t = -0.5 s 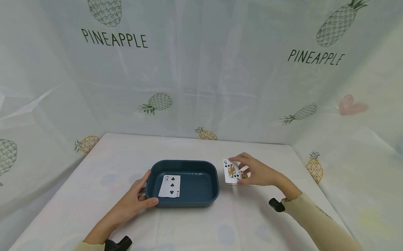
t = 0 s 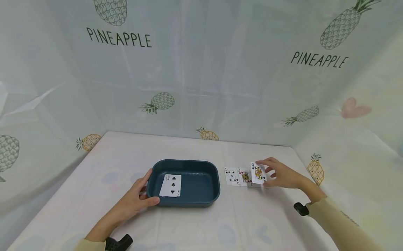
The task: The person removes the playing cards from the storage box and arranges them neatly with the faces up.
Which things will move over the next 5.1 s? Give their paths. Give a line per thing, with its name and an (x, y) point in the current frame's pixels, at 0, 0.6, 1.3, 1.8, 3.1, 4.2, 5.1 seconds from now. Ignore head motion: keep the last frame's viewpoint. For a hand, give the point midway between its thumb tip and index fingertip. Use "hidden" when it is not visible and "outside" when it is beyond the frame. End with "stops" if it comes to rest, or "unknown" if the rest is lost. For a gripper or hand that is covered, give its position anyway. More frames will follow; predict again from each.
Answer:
queen of spades playing card: (258, 173) (274, 178) stops
right hand: (262, 176) (278, 182) (276, 183) (275, 183) (276, 183) (266, 171) (187, 175)

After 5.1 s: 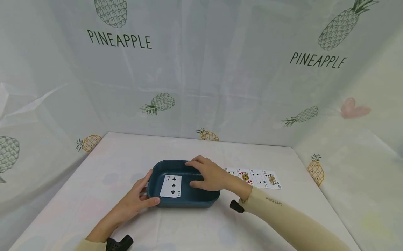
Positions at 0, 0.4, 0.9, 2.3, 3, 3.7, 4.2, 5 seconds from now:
three of clubs playing card: (173, 185) (173, 185) (174, 186) (179, 186) (187, 182) (225, 168) (261, 169) (285, 175)
right hand: (188, 176) (177, 187) (176, 190) (178, 190) (185, 185) (225, 170) (263, 172) (288, 180)

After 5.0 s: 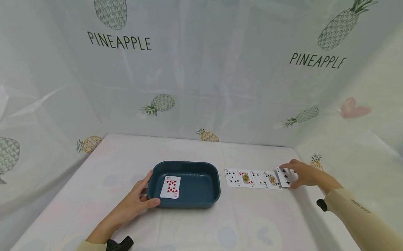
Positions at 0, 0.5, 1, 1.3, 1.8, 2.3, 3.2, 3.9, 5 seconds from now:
right hand: (289, 181) (290, 184) (289, 185) (289, 184) (289, 184) (285, 177) (226, 165) (178, 178) (169, 188)

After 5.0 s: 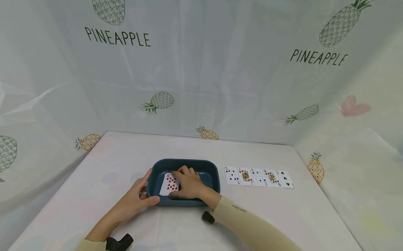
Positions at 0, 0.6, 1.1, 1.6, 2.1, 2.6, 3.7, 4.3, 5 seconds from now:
ten of hearts playing card: (172, 184) (176, 185) (181, 184) (181, 182) (204, 179) (233, 189) (236, 195) stops
right hand: (169, 186) (175, 186) (180, 186) (181, 185) (204, 182) (234, 192) (237, 200) stops

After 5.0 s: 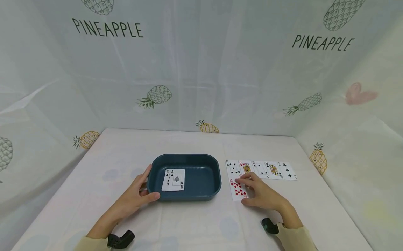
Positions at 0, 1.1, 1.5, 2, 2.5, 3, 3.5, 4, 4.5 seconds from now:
right hand: (240, 194) (228, 173) (197, 168) (185, 174) (182, 185) (183, 186) (180, 183) stops

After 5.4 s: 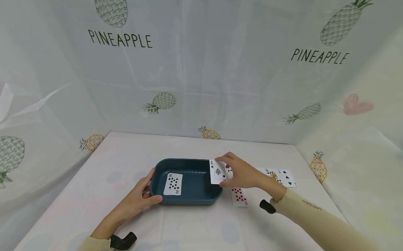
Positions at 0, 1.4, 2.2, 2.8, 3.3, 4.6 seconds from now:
ace of spades playing card: (218, 172) (254, 194) (254, 195) (254, 195) (254, 199) (254, 199)
right hand: (219, 174) (257, 198) (256, 200) (255, 201) (254, 195) (184, 173)

